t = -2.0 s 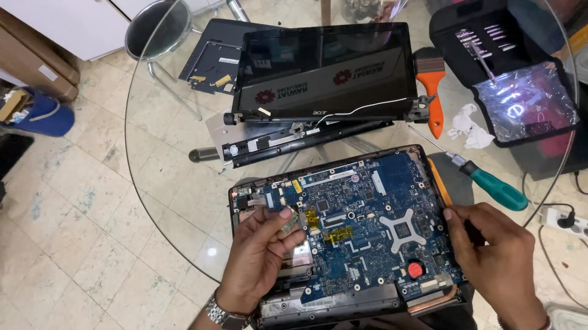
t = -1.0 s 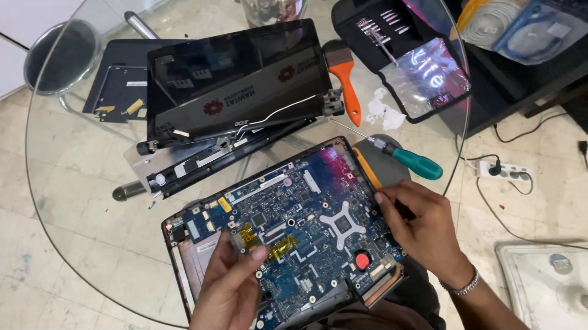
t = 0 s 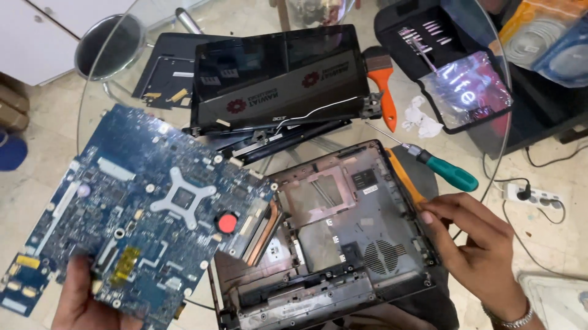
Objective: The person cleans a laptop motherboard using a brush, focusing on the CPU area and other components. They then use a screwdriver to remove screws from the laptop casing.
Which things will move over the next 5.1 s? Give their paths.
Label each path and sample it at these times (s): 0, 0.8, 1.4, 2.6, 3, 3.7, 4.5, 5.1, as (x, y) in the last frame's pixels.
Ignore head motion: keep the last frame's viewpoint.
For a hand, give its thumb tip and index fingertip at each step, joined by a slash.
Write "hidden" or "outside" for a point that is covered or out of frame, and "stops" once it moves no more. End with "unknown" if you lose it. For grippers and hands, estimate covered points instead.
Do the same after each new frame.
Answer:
blue laptop motherboard: (147, 209) (214, 86) (229, 99) (246, 104) (245, 103) (250, 104) (255, 108) (265, 121)
small yellow-handled brush: (406, 181) (406, 181) (444, 163) (370, 183) (372, 184) (382, 186) (380, 267) (414, 262)
laptop bottom casing: (317, 238) (304, 236) stops
left hand: (75, 253)/(123, 229) (150, 112)/(156, 103) (170, 126)/(168, 117) (191, 126)/(191, 118) (192, 130)/(190, 120) (195, 128)/(193, 118) (198, 133)/(196, 123) (208, 136)/(207, 127)
right hand: (425, 215)/(422, 207) (429, 177)/(430, 151) (441, 188)/(446, 187) (364, 186)/(350, 176) (363, 190)/(354, 180) (375, 194)/(368, 188) (372, 259)/(369, 251) (399, 247)/(398, 239)

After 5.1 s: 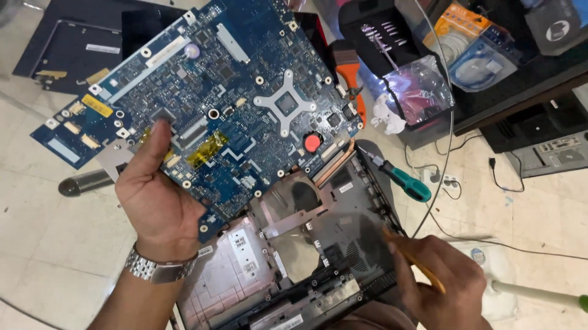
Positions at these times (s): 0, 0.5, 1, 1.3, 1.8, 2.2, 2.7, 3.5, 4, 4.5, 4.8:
blue laptop motherboard: (237, 110) (249, 112) (252, 117) (237, 115) (217, 104) (192, 101) (209, 107) (233, 111) (235, 111) (235, 109) (235, 102)
small yellow-handled brush: (412, 257) (396, 234) (376, 204) (377, 206) (363, 163) (341, 166) (365, 189) (399, 234) (377, 237) (361, 239) (346, 221)
left hand: (161, 128)/(157, 117) (177, 136)/(177, 130) (187, 138)/(187, 134) (171, 143)/(164, 139) (153, 153)/(141, 143) (118, 156)/(105, 147) (134, 161)/(118, 151) (164, 155)/(155, 144) (166, 156)/(157, 144) (171, 157)/(158, 142) (173, 158)/(160, 143)
right hand: (389, 242)/(388, 235) (378, 240)/(374, 231) (367, 204)/(358, 197) (365, 196)/(348, 184) (340, 176)/(330, 171) (326, 168)/(317, 162) (350, 189)/(340, 179) (377, 235)/(371, 230) (353, 230)/(348, 220) (330, 229)/(323, 224) (315, 226)/(307, 218)

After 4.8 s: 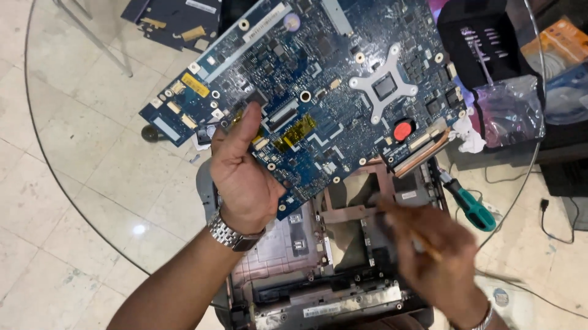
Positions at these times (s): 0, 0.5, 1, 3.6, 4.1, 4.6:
blue laptop motherboard: (329, 95) (327, 93) (333, 105) (300, 76) outside (266, 2)
small yellow-handled brush: (413, 235) (370, 262) (507, 187) hidden hidden hidden
laptop bottom casing: (340, 243) (340, 243) (340, 243) hidden hidden (336, 220)
left hand: (257, 136)/(252, 121) (258, 135)/(252, 121) (271, 132)/(267, 123) (223, 98)/(221, 82) outside (153, 35)/(154, 14)
right hand: (378, 231)/(372, 222) (351, 257)/(341, 252) (473, 184)/(448, 185) unknown

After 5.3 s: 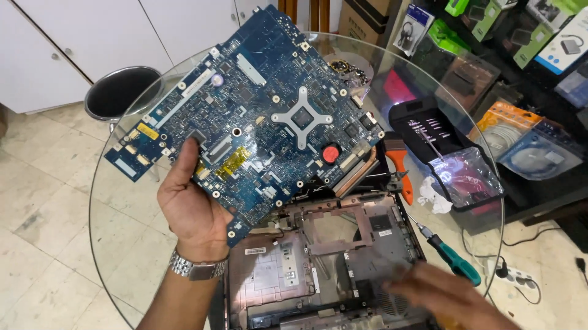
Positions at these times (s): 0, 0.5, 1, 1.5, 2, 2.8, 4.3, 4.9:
blue laptop motherboard: (257, 128) (248, 128) (258, 132) (267, 139) (305, 152) (316, 148) (283, 127) (277, 119)
small yellow-handled brush: (432, 307) (488, 290) (473, 223) (456, 76) (348, 116) (321, 167) (303, 189) (311, 187)
green-handled screwdriver: (448, 254) (460, 259) (452, 203) (469, 192) hidden hidden hidden hidden
left hand: (191, 147)/(192, 139) (181, 146)/(183, 138) (195, 151)/(196, 144) (207, 159)/(201, 149) (251, 161)/(241, 178) (275, 150)/(266, 150) (220, 120)/(227, 164) (208, 115)/(218, 156)
right hand: outside/(377, 285) (456, 267)/(464, 260) (450, 213)/(465, 216) (426, 84)/(413, 90) (309, 130)/(309, 120) (303, 183)/(281, 176) (285, 204)/(268, 197) (306, 198)/(284, 190)

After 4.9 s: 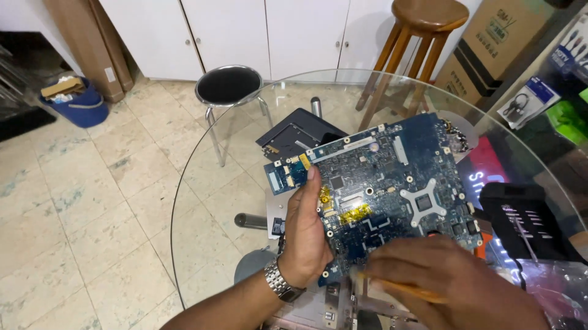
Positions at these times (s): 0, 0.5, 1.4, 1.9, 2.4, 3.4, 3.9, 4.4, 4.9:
blue laptop motherboard: (382, 198) (397, 135) (425, 149) (434, 188) (439, 202) (404, 248) (406, 250) (398, 242) (400, 241)
small yellow-handled brush: (400, 287) (423, 266) (491, 202) (523, 208) (503, 221) (450, 224) (458, 220) (469, 215) (460, 222)
left hand: (314, 172)/(308, 212) (313, 123)/(340, 113) (359, 110)/(344, 157) (394, 132)/(350, 169) (413, 150)/(361, 182) (369, 206)/(354, 233) (377, 227)/(347, 235) (362, 223)/(336, 235) (363, 221)/(349, 239)
right hand: (389, 296)/(367, 276) (393, 258)/(384, 231) (450, 193)/(435, 186) (468, 191)/(458, 183) (452, 212)/(441, 196) (411, 226)/(394, 220) (415, 218)/(406, 208) (422, 210)/(413, 196) (414, 211)/(399, 200)

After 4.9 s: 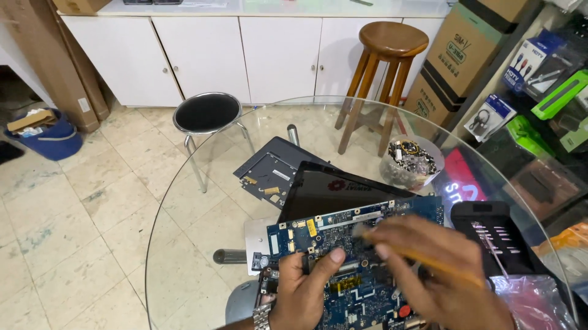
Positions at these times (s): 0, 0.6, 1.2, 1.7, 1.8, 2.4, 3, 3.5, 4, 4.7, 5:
blue laptop motherboard: (375, 270) (380, 286) (390, 289) (391, 290) (389, 291) (382, 288) (378, 281) (369, 267) (355, 255) (342, 235) (344, 233)
small yellow-handled brush: (421, 258) (397, 276) (367, 306) (378, 298) (378, 299) (397, 289) (412, 273) (399, 286) (399, 278) (401, 269) (416, 236)
left hand: (339, 252)/(326, 272) (355, 266)/(361, 249) (355, 281)/(365, 271) (363, 284)/(372, 283) (361, 280)/(370, 271) (361, 272)/(350, 289) (344, 273)/(326, 257) (326, 263)/(330, 261) (306, 248)/(311, 235) (292, 229)/(294, 222) (290, 229)/(295, 220)
right hand: (379, 249)/(365, 238) (359, 257)/(351, 244) (335, 292)/(324, 273) (345, 286)/(333, 270) (362, 315)/(335, 277) (365, 281)/(347, 265) (371, 260)/(358, 243) (366, 280)/(351, 276) (369, 275)/(355, 272) (375, 268)/(351, 256) (388, 234)/(374, 221)

